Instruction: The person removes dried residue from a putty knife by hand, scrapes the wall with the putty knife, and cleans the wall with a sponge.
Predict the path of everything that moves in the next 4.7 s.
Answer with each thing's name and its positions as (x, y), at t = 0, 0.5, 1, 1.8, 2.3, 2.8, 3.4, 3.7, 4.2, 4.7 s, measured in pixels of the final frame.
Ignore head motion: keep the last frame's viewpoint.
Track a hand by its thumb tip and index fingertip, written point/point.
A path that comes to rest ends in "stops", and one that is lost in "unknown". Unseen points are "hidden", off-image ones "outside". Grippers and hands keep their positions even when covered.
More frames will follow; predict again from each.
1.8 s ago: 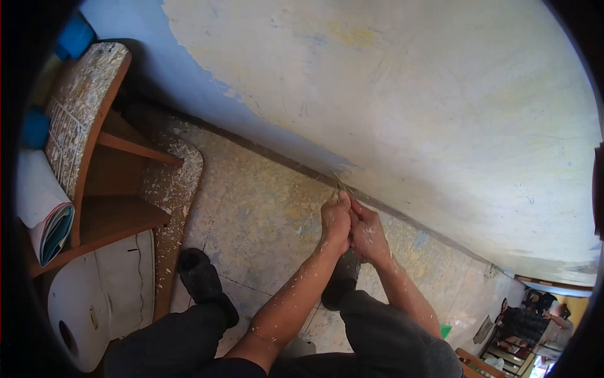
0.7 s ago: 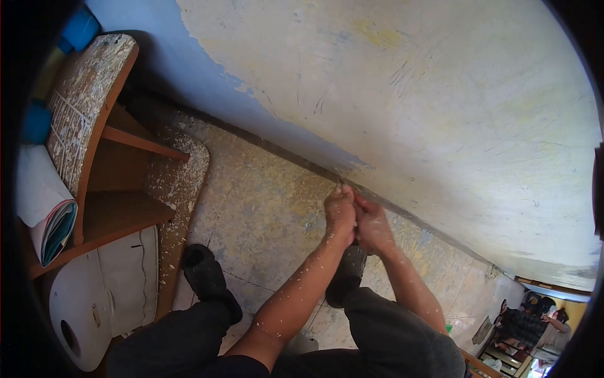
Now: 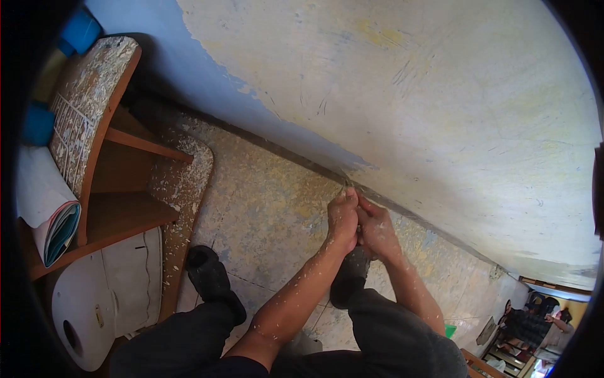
wooden-handled metal putty knife: (349, 188) (355, 195) (379, 204) (385, 193) (383, 191) (390, 192) (389, 192) (390, 194) (385, 189) (385, 194)
left hand: (353, 191)/(360, 198) (362, 194)/(363, 191) (372, 192)/(373, 203) (378, 177)/(384, 188) (377, 173)/(380, 189) (383, 174)/(388, 188) (380, 175)/(388, 191) stops
right hand: (356, 203)/(352, 196) (363, 215)/(360, 198) (375, 210)/(374, 208) (389, 193)/(396, 190) (388, 187)/(391, 190) (394, 191)/(397, 193) (396, 190)/(397, 191) (395, 192)/(398, 193) (389, 191)/(393, 193) (390, 190)/(392, 192)

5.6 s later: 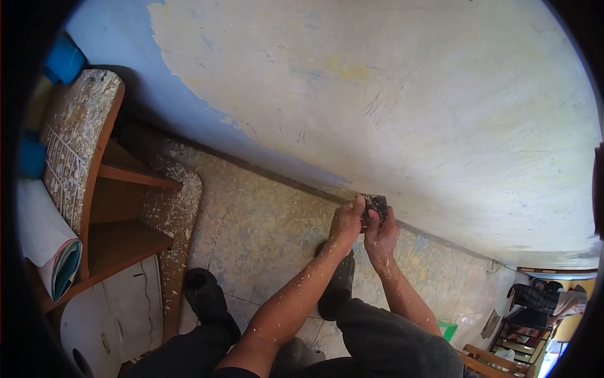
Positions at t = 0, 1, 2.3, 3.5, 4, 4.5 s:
wooden-handled metal putty knife: (369, 213) (360, 207) (359, 212) (364, 215) (351, 212) (351, 210)
left hand: (363, 194)/(369, 206) (352, 191)/(363, 202) (356, 206)/(360, 210) (357, 206)/(364, 215) (347, 206)/(353, 211) (344, 203)/(351, 205)
right hand: (371, 207)/(374, 207) (363, 207)/(367, 208) (355, 223)/(370, 205) (364, 224)/(375, 212) (349, 223)/(362, 206) (347, 220)/(358, 205)

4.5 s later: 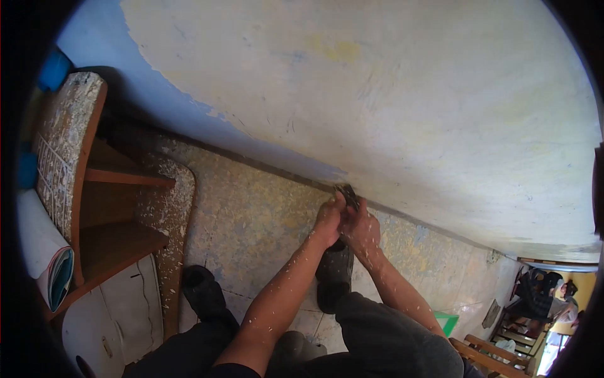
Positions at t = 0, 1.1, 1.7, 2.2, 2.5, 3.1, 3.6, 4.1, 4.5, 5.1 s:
wooden-handled metal putty knife: (348, 201) (340, 197) (349, 203) (353, 201) (352, 197) (347, 194) (336, 189) (344, 193) (363, 206) (363, 202)
left hand: (341, 194)/(348, 196) (336, 193)/(346, 196) (344, 197)/(353, 201) (345, 195)/(353, 200) (344, 189)/(353, 194) (337, 183)/(349, 190) (329, 182)/(343, 186) (334, 184)/(346, 192) (357, 196)/(364, 204) (355, 190)/(362, 200)
right hand: (344, 212)/(355, 196) (341, 210)/(352, 195) (349, 213)/(358, 199) (351, 213)/(364, 196) (352, 209)/(364, 193) (348, 208)/(359, 193) (339, 202)/(351, 186) (348, 206)/(359, 191) (365, 213)/(375, 203) (362, 208)/(375, 199)

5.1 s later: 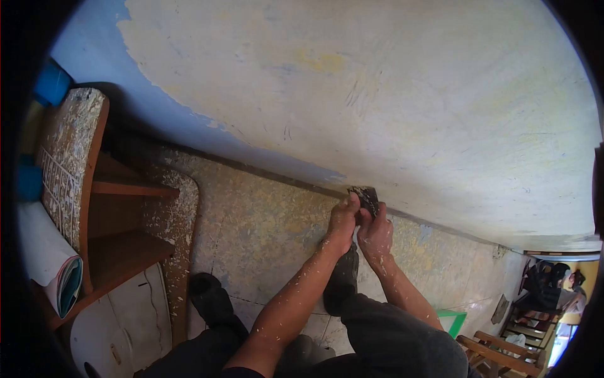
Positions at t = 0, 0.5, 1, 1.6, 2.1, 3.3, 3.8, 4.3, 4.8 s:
wooden-handled metal putty knife: (363, 204) (362, 204) (350, 197) (353, 195) (302, 239) (199, 317) (223, 284) (229, 249) (224, 226)
yellow sponge: hidden hidden hidden hidden hidden (429, 347) (425, 349) (422, 346) (428, 362)
left hand: (355, 193)/(362, 202) (354, 192)/(364, 202) (341, 186)/(349, 195) (340, 183)/(352, 191) (256, 190)/(290, 212) (281, 318)/(242, 284) (320, 273)/(273, 260) (313, 232)/(272, 225) (309, 197)/(273, 192)
right hand: (363, 210)/(375, 201) (362, 209)/(373, 199) (354, 205)/(364, 198) (354, 204)/(365, 197) (427, 287)/(443, 270) (430, 349)/(430, 340) (436, 344)/(433, 341) (432, 341)/(427, 339) (445, 355)/(435, 354)

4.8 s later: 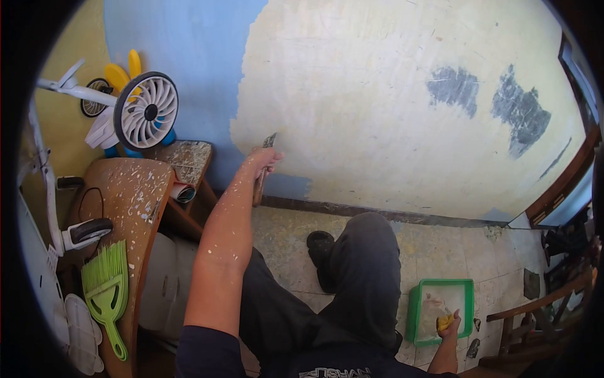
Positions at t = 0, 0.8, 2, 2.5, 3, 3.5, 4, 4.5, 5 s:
wooden-handled metal putty knife: (264, 167) (251, 150) (223, 100) (231, 96) (232, 103) (266, 96) (272, 111) (287, 150) (334, 204)
yellow sponge: (444, 322) (453, 250) hidden (313, 188) (326, 200) (325, 196) (451, 270) (435, 324) (435, 324)
left hand: (283, 153)/(276, 158) (271, 144)/(262, 147) (239, 82)/(234, 83) (247, 78)/(243, 79) (252, 85)/(247, 87) (289, 82)/(277, 80) (295, 103)/(285, 98) (312, 136)/(296, 137) (331, 193)/(331, 202)
right hand: (457, 309)/(448, 312) (450, 246)/(456, 239) (230, 182)/(226, 174) (307, 192)/(294, 187) (328, 204)/(317, 198) (329, 201)/(319, 192) (442, 269)/(445, 269) (439, 284)/(446, 278) (334, 216)/(334, 201)

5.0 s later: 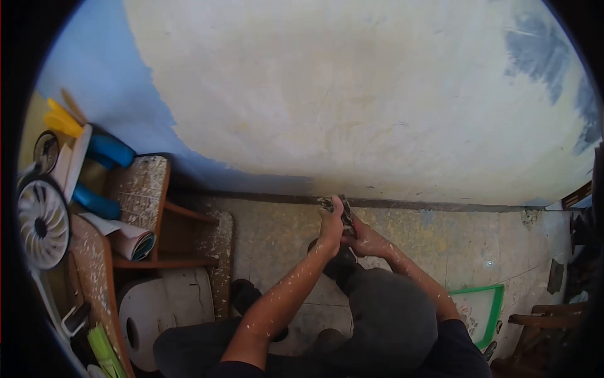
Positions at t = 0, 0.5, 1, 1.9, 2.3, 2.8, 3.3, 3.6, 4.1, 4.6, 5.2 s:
wooden-handled metal putty knife: (343, 216) (345, 208) (350, 203) (352, 203) (351, 203) (352, 201) (353, 201) (353, 202) (348, 196) (343, 208) (352, 206)
left hand: (338, 200)/(340, 207) (341, 202)/(344, 208) (345, 193)/(347, 202) (347, 192)/(349, 200) (346, 193)/(349, 201) (345, 190)/(348, 200) (347, 190)/(351, 198) (346, 192)/(352, 199) (341, 188)/(347, 196) (331, 193)/(343, 198) (348, 199)/(350, 205)
right hand: (342, 238)/(342, 212) (346, 204)/(343, 209) (351, 196)/(348, 200) (354, 195)/(352, 199) (353, 195)/(351, 199) (354, 195)/(351, 199) (353, 195)/(352, 200) (353, 196)/(353, 197) (349, 191)/(349, 191) (349, 203)/(342, 209) (352, 200)/(352, 200)

